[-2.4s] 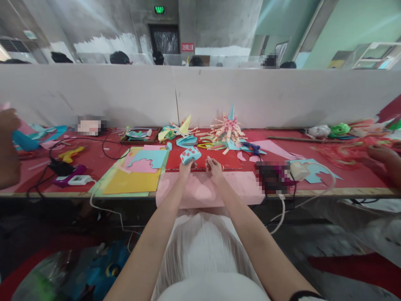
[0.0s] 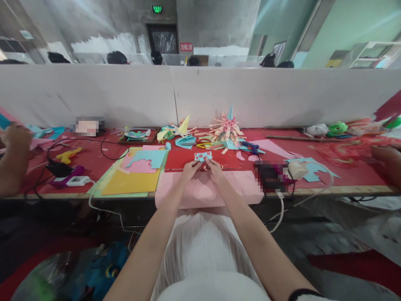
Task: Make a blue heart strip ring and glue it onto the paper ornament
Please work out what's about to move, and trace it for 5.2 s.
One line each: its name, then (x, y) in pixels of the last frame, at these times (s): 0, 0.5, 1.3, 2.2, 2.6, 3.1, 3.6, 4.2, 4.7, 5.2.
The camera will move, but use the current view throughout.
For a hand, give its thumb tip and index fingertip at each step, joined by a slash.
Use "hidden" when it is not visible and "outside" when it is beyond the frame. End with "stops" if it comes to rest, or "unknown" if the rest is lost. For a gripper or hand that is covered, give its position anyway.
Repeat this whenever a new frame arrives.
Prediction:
blue paper strip ring with red hearts: (203, 157) (202, 157) (197, 156) (199, 152) stops
left hand: (202, 163)/(201, 165) (195, 158)/(193, 162) (195, 160)/(192, 163) (197, 161)/(198, 159) stops
right hand: (205, 158)/(204, 160) (205, 158)/(205, 162) (221, 156)/(219, 172) (225, 156)/(222, 173) (226, 158)/(220, 173) (219, 154)/(221, 172) (220, 154)/(219, 172) (215, 159)/(216, 171) (211, 165)/(216, 172) (213, 165)/(216, 172)

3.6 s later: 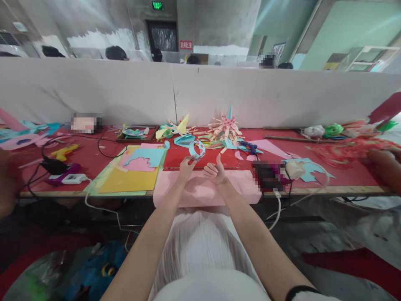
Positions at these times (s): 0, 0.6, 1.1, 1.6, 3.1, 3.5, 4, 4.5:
blue paper strip ring with red hearts: (197, 150) (198, 150) (198, 150) (199, 150) (199, 151) (199, 153) (199, 160) (201, 158)
right hand: (219, 153)/(217, 170) (214, 157)/(215, 170) (210, 164)/(214, 171) (212, 164)/(215, 171) (220, 154)/(218, 173) (216, 153)/(216, 160) (207, 157)/(205, 159) (207, 157)/(209, 159)

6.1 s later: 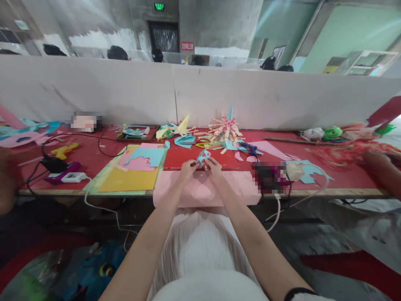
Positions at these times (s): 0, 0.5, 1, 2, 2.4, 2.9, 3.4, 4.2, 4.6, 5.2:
blue paper strip ring with red hearts: (203, 158) (202, 158) (202, 158) (200, 157) (201, 157) (192, 155) (188, 154) (189, 156) (188, 155) (183, 151)
paper ornament with yellow cone and pink spokes: (184, 127) (184, 127) (184, 127) (184, 127) (184, 127) (184, 127) (184, 127) (184, 127) (184, 126) (194, 125)
left hand: (199, 164)/(199, 166) (200, 165)/(200, 164) (199, 164)/(200, 164) (197, 163)/(198, 162) (197, 164)/(199, 162) (191, 161)/(192, 158) (188, 160)/(189, 159) (189, 161)/(190, 161) (188, 161)/(189, 160) (184, 159)/(184, 157)

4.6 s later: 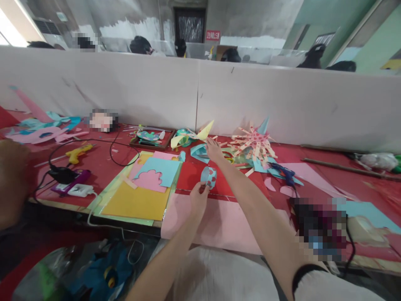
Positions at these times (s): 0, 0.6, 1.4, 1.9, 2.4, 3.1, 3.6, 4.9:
blue paper strip ring with red hearts: (209, 177) (203, 173) (192, 175) (192, 175) (199, 169) (223, 182) (222, 189) (222, 193)
paper ornament with yellow cone and pink spokes: (204, 134) (219, 140) (216, 183) (223, 192) (223, 192) (224, 186) stops
left hand: (208, 186)/(209, 185) (203, 183)/(203, 180) (197, 181)/(195, 177) (196, 181)/(196, 178) (201, 182)/(201, 178) (215, 187)/(219, 184) (215, 192)/(219, 189) (218, 193)/(219, 193)
right hand: (205, 144)/(205, 140) (231, 147)/(229, 133) (235, 205)/(230, 190) (258, 202)/(247, 204) (245, 202)/(243, 196) (251, 198)/(248, 204) (244, 193)/(241, 188) (228, 196)/(226, 193)

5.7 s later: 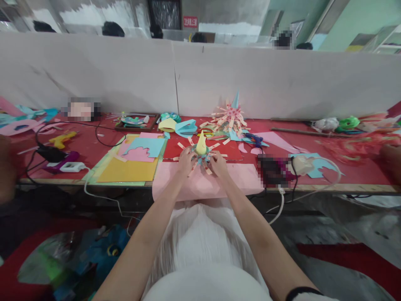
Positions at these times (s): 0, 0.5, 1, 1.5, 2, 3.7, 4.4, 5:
dark blue hot glue gun: (255, 140) (255, 140) (255, 140) (255, 140) (255, 140) (257, 134) (235, 132) (223, 148)
left hand: (197, 157)/(197, 158) (197, 159)/(198, 159) (199, 159)/(199, 160) (196, 153)/(197, 149) (200, 157)/(202, 160) (198, 158)/(201, 160) (199, 157)/(200, 160) (196, 156)/(198, 155)
right hand: (212, 157)/(209, 153) (207, 158)/(204, 152) (204, 161)/(203, 159) (207, 157)/(206, 157) (205, 160)/(203, 159) (259, 135)/(263, 138) (239, 139)/(241, 136) (223, 159)/(227, 157)

